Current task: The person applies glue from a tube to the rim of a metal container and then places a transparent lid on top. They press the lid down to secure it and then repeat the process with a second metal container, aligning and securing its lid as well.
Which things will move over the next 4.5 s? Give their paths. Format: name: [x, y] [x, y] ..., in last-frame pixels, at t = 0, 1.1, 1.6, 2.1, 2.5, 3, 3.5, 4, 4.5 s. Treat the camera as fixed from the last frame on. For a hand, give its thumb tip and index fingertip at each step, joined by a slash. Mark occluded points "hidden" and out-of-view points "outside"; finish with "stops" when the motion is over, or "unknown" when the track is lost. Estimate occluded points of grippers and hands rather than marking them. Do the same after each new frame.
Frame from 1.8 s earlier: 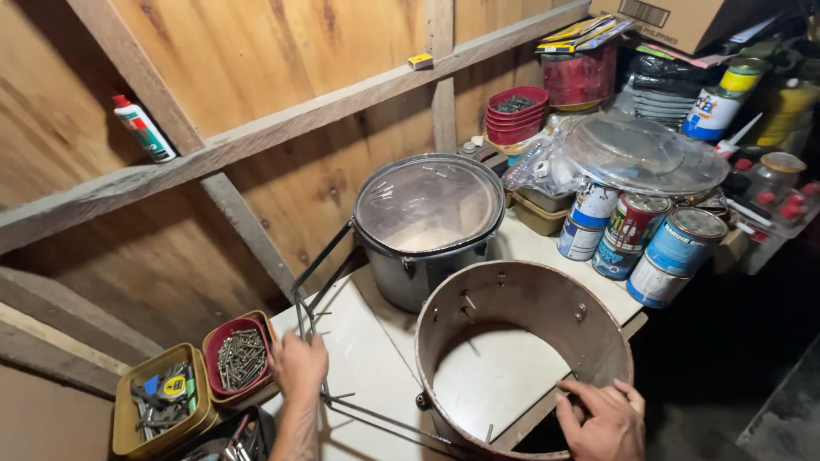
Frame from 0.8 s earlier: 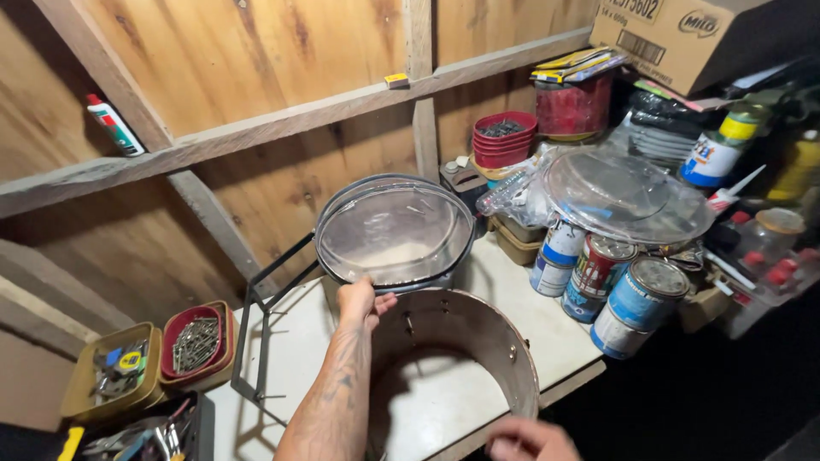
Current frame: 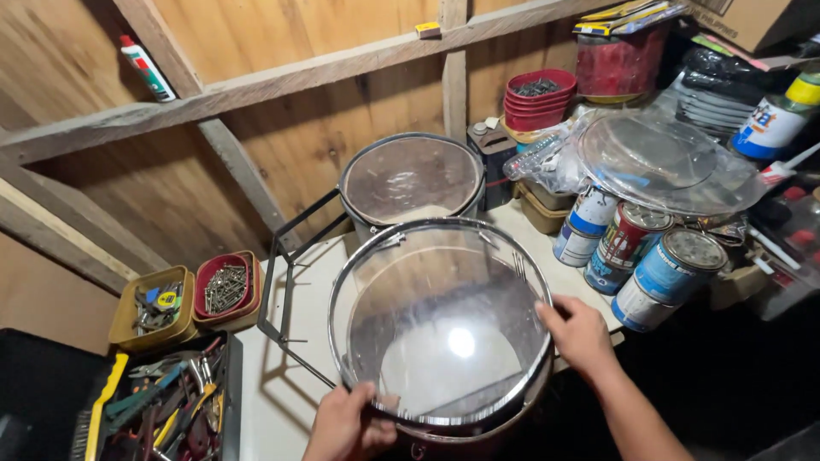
clear drumhead lid with chrome rim: [441, 321] [452, 339] [454, 334] [455, 335] [454, 333] [458, 335] [455, 333] stops
left hand: [374, 384]/[379, 394] [345, 375]/[346, 378] [354, 374]/[352, 376] [359, 383]/[354, 385] [350, 356]/[347, 354] [344, 327]/[346, 327] [342, 330]/[343, 326] [358, 371]/[340, 354] [349, 355]/[346, 337]
right hand: [539, 307]/[553, 298] [571, 326]/[559, 322] [564, 332]/[564, 324] [566, 327]/[565, 320] [556, 346]/[568, 336] [548, 387]/[571, 398] [577, 364]/[562, 380] [564, 318]/[556, 315] [553, 348]/[562, 343]

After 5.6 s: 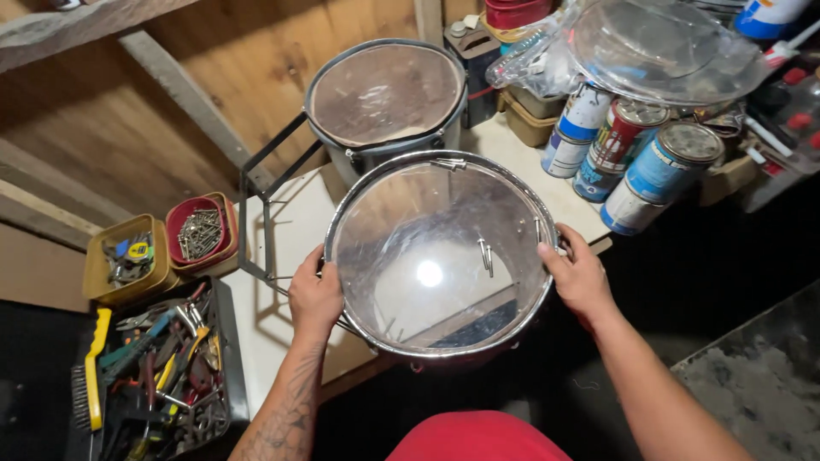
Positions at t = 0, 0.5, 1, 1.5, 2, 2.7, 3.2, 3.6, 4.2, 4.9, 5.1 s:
metal tension rod: [483, 254] [483, 254] [483, 254] [483, 254] [487, 230] [413, 358] [414, 377] [404, 389] [417, 378] [428, 378] [430, 378]
left hand: [327, 266]/[325, 245] [330, 282]/[323, 263] [336, 295]/[321, 279] [473, 243]/[469, 218] [484, 252]/[479, 248] [399, 362]/[399, 353] [407, 378]/[412, 365] [409, 380]/[405, 384] [413, 372]/[413, 379] stops
right hand: [540, 244]/[558, 225] [547, 224]/[552, 211] [535, 207]/[538, 197] [551, 203]/[559, 194] [543, 216]/[545, 205] [535, 278]/[542, 249] [535, 278]/[544, 255] stops

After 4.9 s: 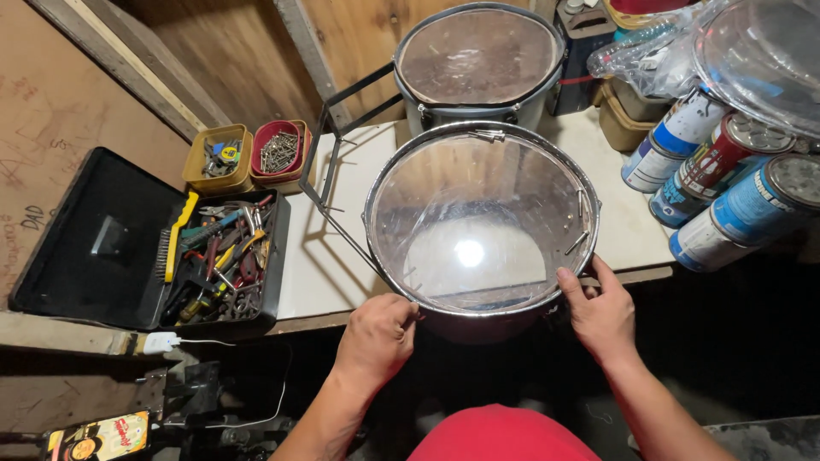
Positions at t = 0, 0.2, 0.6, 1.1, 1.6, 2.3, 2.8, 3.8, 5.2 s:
left hand: [416, 314]/[412, 321] [416, 314]/[410, 323] [415, 312]/[414, 319] [412, 318]/[415, 317] [415, 321]/[400, 299] [417, 321]/[402, 302] [415, 319]/[409, 318] stops

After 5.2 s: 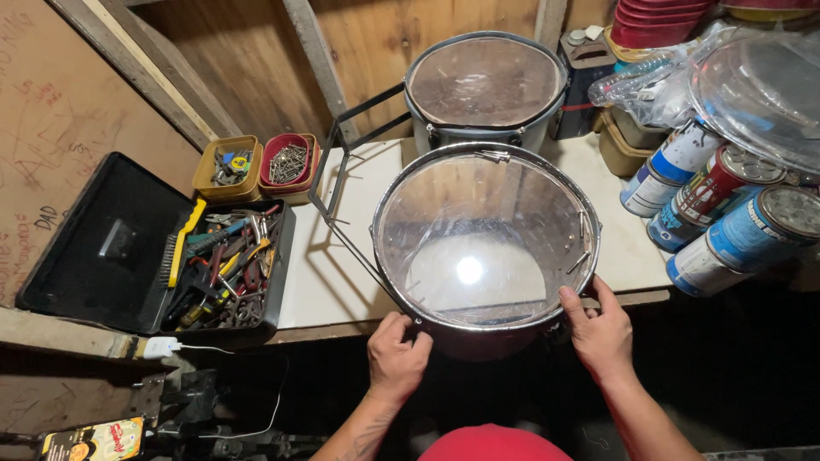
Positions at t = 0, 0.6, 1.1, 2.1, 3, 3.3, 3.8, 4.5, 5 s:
metal tension rod: [578, 262] [578, 262] [563, 255] [569, 321] [568, 327] [569, 328] [568, 329] [561, 329] [557, 327]
left hand: [417, 333]/[416, 334] [412, 335]/[415, 330] [393, 339]/[391, 327] [552, 327]/[570, 313] [557, 330]/[556, 332] [558, 330]/[557, 331] [555, 338]/[570, 330] [554, 335]/[553, 321] [548, 335]/[542, 322]
right hand: [565, 292]/[583, 276] [586, 265]/[581, 250] [560, 267]/[569, 268] [607, 317]/[593, 338] [550, 342]/[553, 336] [546, 339]/[550, 335] [554, 337]/[551, 331] [559, 333]/[556, 336] [558, 335]/[560, 342]

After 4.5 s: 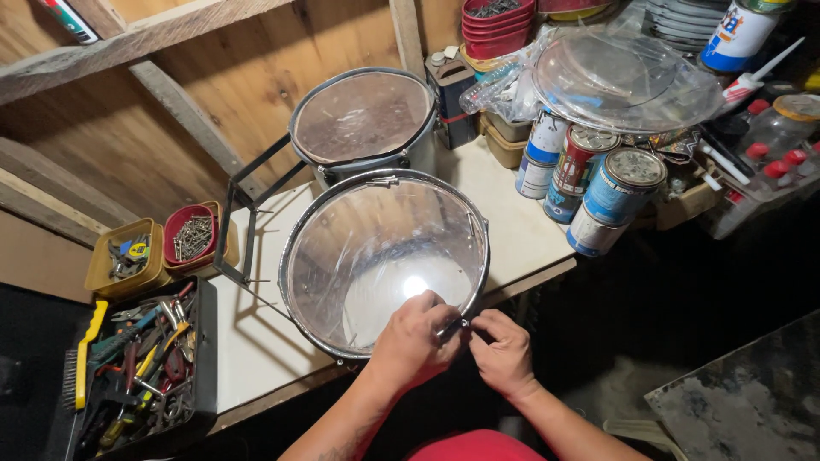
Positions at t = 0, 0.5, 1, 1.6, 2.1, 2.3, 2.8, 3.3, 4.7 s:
left hand: [460, 332]/[456, 319] [457, 333]/[448, 323] [449, 344]/[429, 335] [448, 345]/[427, 337] [449, 346]/[427, 337] [447, 340]/[427, 337] stops

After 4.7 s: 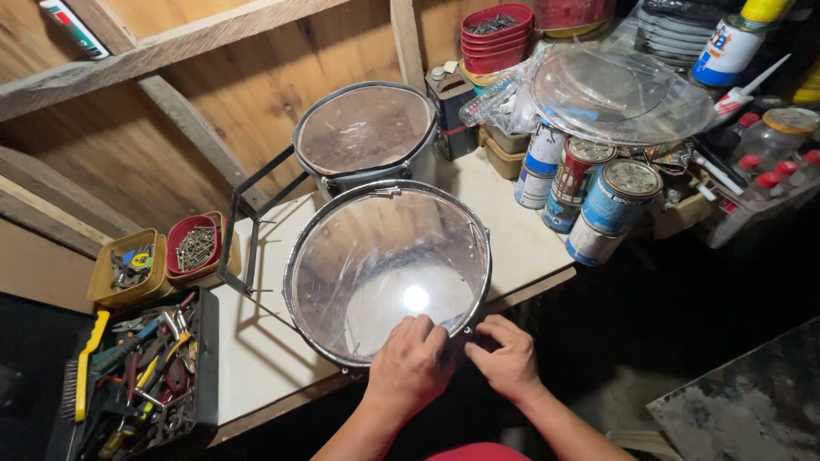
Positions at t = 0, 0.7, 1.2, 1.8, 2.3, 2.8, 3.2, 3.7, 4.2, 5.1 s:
dark red drum shell: [389, 289] [389, 289] [389, 289] [389, 289] [389, 289] [389, 289] [393, 289] [338, 308] [306, 314] [306, 314]
clear drumhead lid with chrome rim: [387, 273] [387, 273] [387, 273] [387, 273] [387, 273] [387, 273] [389, 273] [328, 293] [292, 297] [292, 297]
black metal drum carrier frame: [245, 224] [245, 224] [245, 224] [245, 224] [245, 224] [245, 224] [245, 224] [219, 213] stops
grey drum with clear head: [368, 145] [368, 145] [368, 145] [368, 145] [368, 145] [368, 145] [368, 145] [356, 152] [354, 161] [354, 161]
metal tension rod: [468, 332] [467, 332] [467, 332] [469, 332] [471, 332] [472, 336] [474, 337] [379, 379] [379, 379] hidden
metal tension rod: hidden hidden hidden hidden hidden hidden hidden hidden [324, 220] [370, 285]
left hand: [455, 347]/[434, 347] [451, 348]/[433, 348] [454, 348]/[434, 348] [452, 349]/[435, 347] [459, 351]/[439, 347] [350, 311]/[322, 285] [337, 348]/[332, 351] [249, 363]/[248, 362] [280, 292]/[266, 286] [359, 289]/[363, 274]
right hand: [468, 343]/[472, 335] [472, 339]/[471, 338] [470, 340]/[471, 335] [472, 337]/[472, 336] [472, 342]/[475, 329] [466, 337]/[469, 336] [461, 342]/[464, 340] [513, 346]/[512, 338] [456, 346]/[453, 336] [411, 324]/[404, 296]

